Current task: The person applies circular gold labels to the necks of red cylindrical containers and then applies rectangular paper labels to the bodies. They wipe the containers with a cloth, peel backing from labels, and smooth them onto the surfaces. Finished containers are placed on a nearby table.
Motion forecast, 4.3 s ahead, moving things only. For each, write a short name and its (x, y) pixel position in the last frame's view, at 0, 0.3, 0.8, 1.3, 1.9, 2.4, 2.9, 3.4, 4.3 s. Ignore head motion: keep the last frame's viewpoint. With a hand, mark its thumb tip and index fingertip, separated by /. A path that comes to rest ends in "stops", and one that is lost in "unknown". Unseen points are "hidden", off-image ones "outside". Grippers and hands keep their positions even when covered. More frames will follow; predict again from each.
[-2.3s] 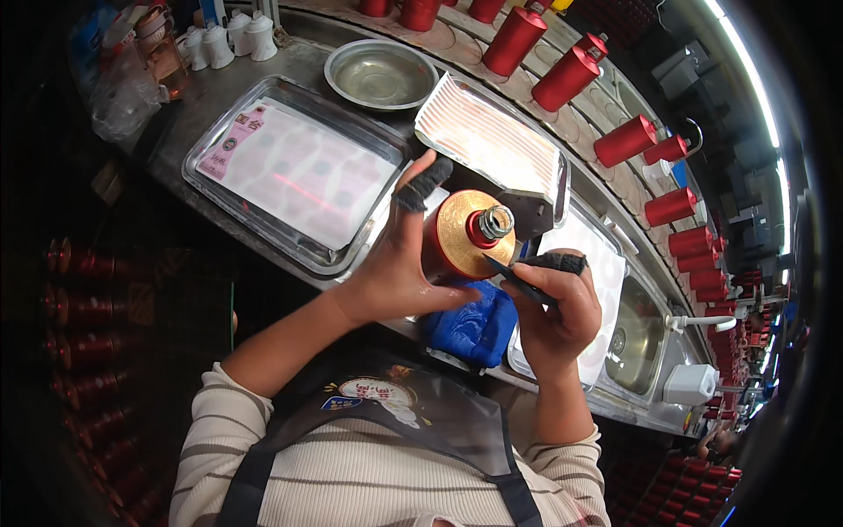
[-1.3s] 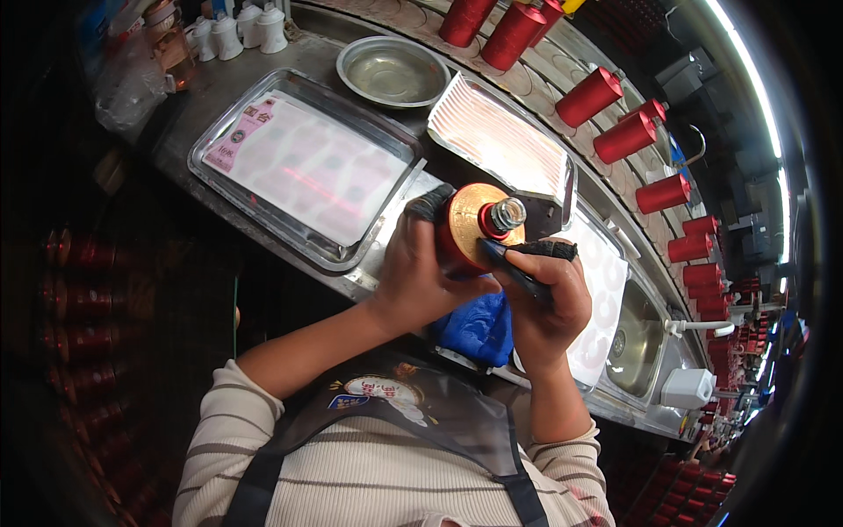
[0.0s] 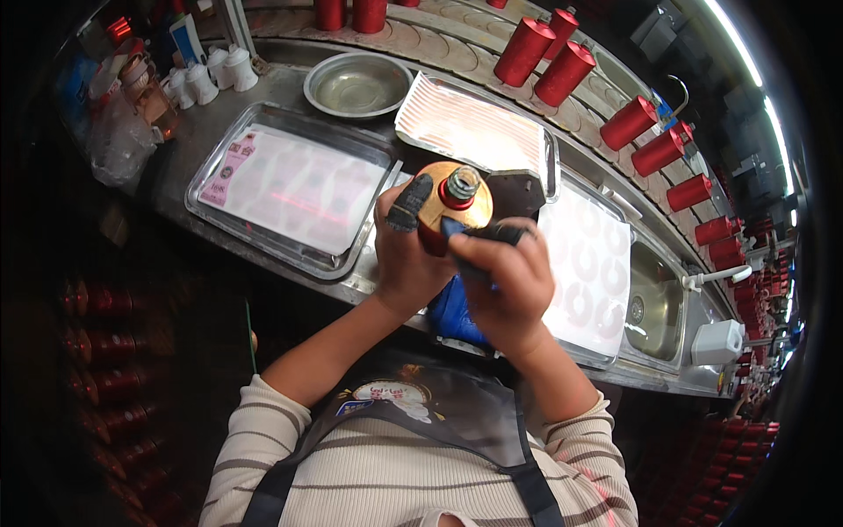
red bottle with gold shoulder: (449, 211) (443, 209) (440, 215) (442, 206) (442, 205) (450, 226) (455, 220) (453, 207) (503, 266)
dark blue scraper: (464, 248) (500, 227) (496, 173) (509, 191) (492, 237) (462, 153) (512, 167) (474, 251) (532, 298)
left hand: (471, 241)/(426, 185) (469, 244)/(425, 182) (448, 269)/(432, 174) (446, 252)/(444, 200) (465, 255)/(420, 167) (458, 279)/(438, 183) (467, 270)/(451, 185) (476, 245)/(437, 185) (531, 254)/(479, 225)
right hand: (463, 270)/(454, 251) (484, 214)/(495, 204) (475, 164)/(488, 156) (491, 176)/(503, 174) (483, 222)/(496, 215) (446, 156)/(453, 145) (499, 170)/(508, 158) (473, 259)/(465, 239) (510, 298)/(520, 259)

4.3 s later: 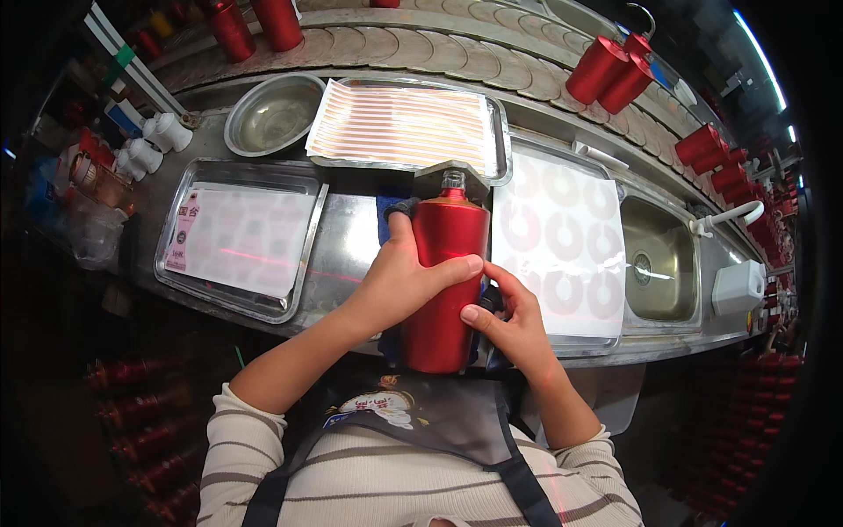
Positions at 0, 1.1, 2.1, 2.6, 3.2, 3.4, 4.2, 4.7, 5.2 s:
dark blue scraper: (490, 304) (511, 317) (527, 320) (521, 321) (519, 328) (518, 328) (511, 321) (509, 323) (497, 341)
printed bottle label with gold characters: (183, 231) (183, 231) (188, 234) (190, 231) (174, 236) (183, 225) hidden hidden (269, 213)
left hand: (473, 259)/(418, 233) (391, 235)/(365, 225) (193, 204)/(187, 189) (191, 196)/(182, 189) (162, 206)/(156, 205) (164, 195)/(157, 197) (299, 93)/(302, 86) (269, 90)/(262, 95) (270, 164)/(269, 143)
right hand: (459, 312)/(474, 259) (501, 289)/(504, 255) (514, 295)/(517, 270) (511, 292)/(513, 270) (506, 296)/(508, 269) (505, 296)/(505, 269) (503, 285)/(505, 262) (501, 295)/(502, 266) (453, 364)/(486, 269)

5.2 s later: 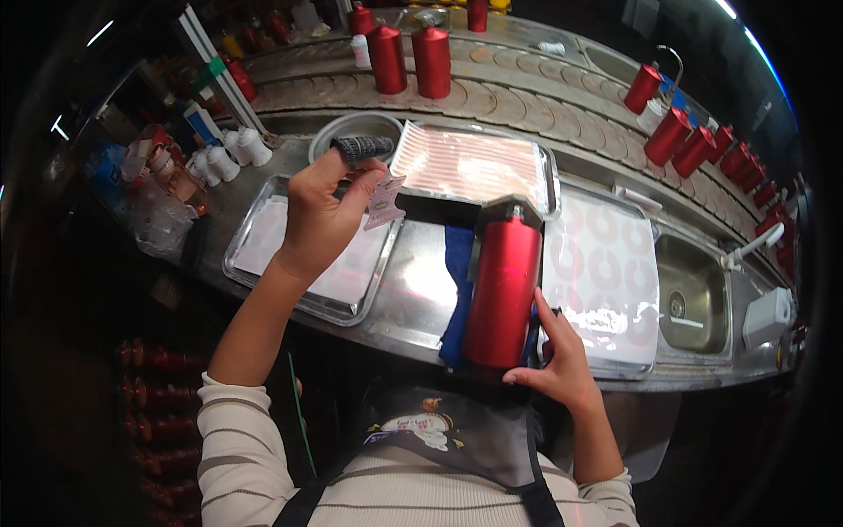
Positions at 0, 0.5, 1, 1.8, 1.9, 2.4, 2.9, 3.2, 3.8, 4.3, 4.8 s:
printed bottle label with gold characters: (383, 202) (517, 316) (508, 300) stops
left hand: (374, 173)/(377, 156) (521, 253)/(529, 220) (514, 229)/(523, 210) (503, 357)/(512, 289) (502, 354)/(509, 286) (502, 351)/(503, 279) (503, 349)/(508, 278) (504, 347)/(509, 276) (498, 339)/(491, 261) (501, 346)/(499, 268) (500, 345)/(498, 269)
right hand: (506, 375)/(540, 288) (531, 363)/(545, 296) (506, 337)/(517, 286) (509, 315)/(523, 247) (509, 316)/(522, 248) (508, 320)/(520, 251) (508, 318)/(522, 247) (510, 327)/(522, 253) (512, 327)/(532, 247) (509, 331)/(524, 252) (509, 332)/(523, 252)

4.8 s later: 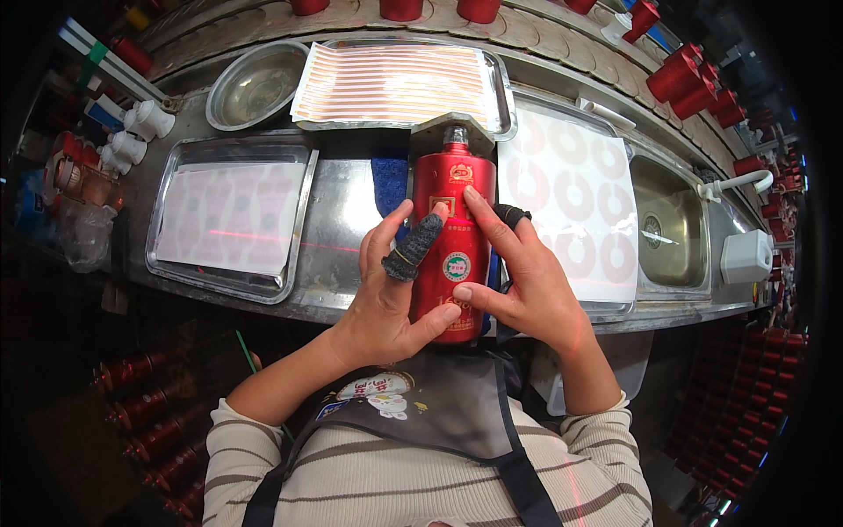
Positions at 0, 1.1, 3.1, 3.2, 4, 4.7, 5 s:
dark blue scraper: hidden hidden hidden hidden (478, 129) (519, 204) (531, 177)
left hand: (452, 309)/(437, 220) (453, 304)/(440, 214) (432, 310)/(392, 209) (432, 308)/(392, 208) (454, 328)/(400, 222) (454, 277)/(439, 211) (449, 237)/(437, 203)
right hand: (461, 294)/(470, 193) (459, 275)/(475, 188) (472, 313)/(490, 230) (473, 313)/(489, 230) (476, 139)/(478, 115) (510, 191)/(526, 178) (520, 164)/(532, 154)

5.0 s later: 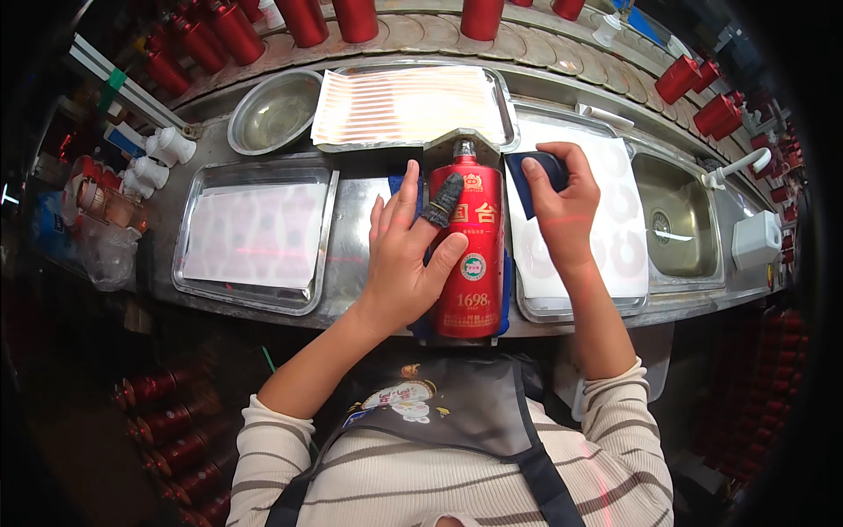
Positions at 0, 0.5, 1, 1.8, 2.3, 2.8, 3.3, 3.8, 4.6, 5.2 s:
dark blue scraper: (533, 180) (503, 190) (513, 299) (538, 286) (429, 353) (458, 250) (475, 268) (482, 317) (510, 296) (492, 247)
left hand: (463, 241)/(450, 212) (465, 325)/(458, 301) (449, 315)/(426, 260) (458, 340)/(438, 312) (441, 341)/(413, 293) (440, 342)/(402, 278) (464, 331)/(433, 258) (463, 331)/(439, 252) (468, 352)/(463, 328) (454, 286)/(450, 246)
right hand: (522, 169)/(533, 159) (499, 196)/(499, 177) (496, 303)/(512, 280) (528, 273)/(544, 258) (448, 367)/(425, 357) (468, 260)/(457, 254) (470, 271)/(472, 259) (474, 296)/(478, 288) (508, 284)/(520, 274) (496, 225)/(511, 217)

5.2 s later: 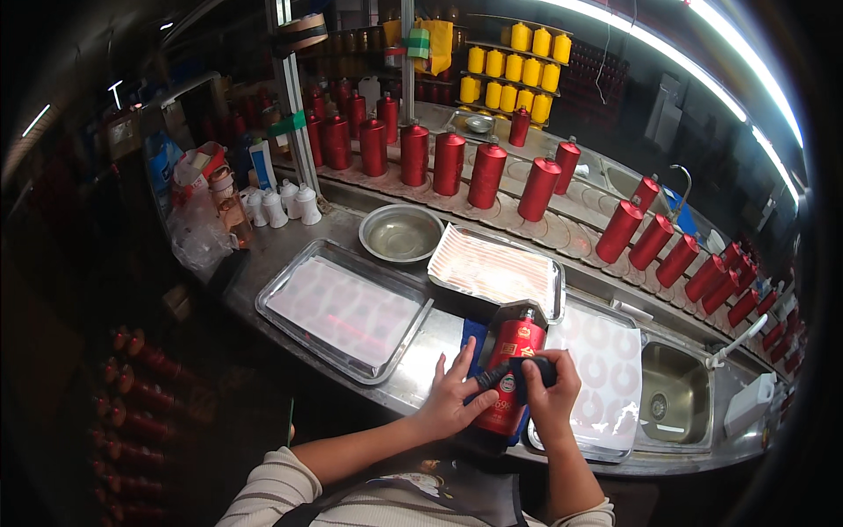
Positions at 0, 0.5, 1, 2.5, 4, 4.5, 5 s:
dark blue scraper: (531, 377) (544, 368) (562, 387) (559, 412) (570, 429) (561, 444) (555, 448)
thin gold strip label: hidden hidden hidden (466, 239) (511, 385) (531, 405) (511, 417)
left hand: (494, 401)/(499, 375) (486, 434)/(490, 385) (476, 434)/(473, 371) (451, 222)/(452, 215) (474, 375)/(483, 349) (527, 398)/(523, 388) (492, 422)/(508, 394)
right hand: (539, 362)/(549, 359) (542, 356)/(552, 353) (575, 366)/(568, 370) (562, 381)/(558, 393) (545, 396)/(546, 394) (540, 411)/(543, 404) (533, 422)/(532, 410)

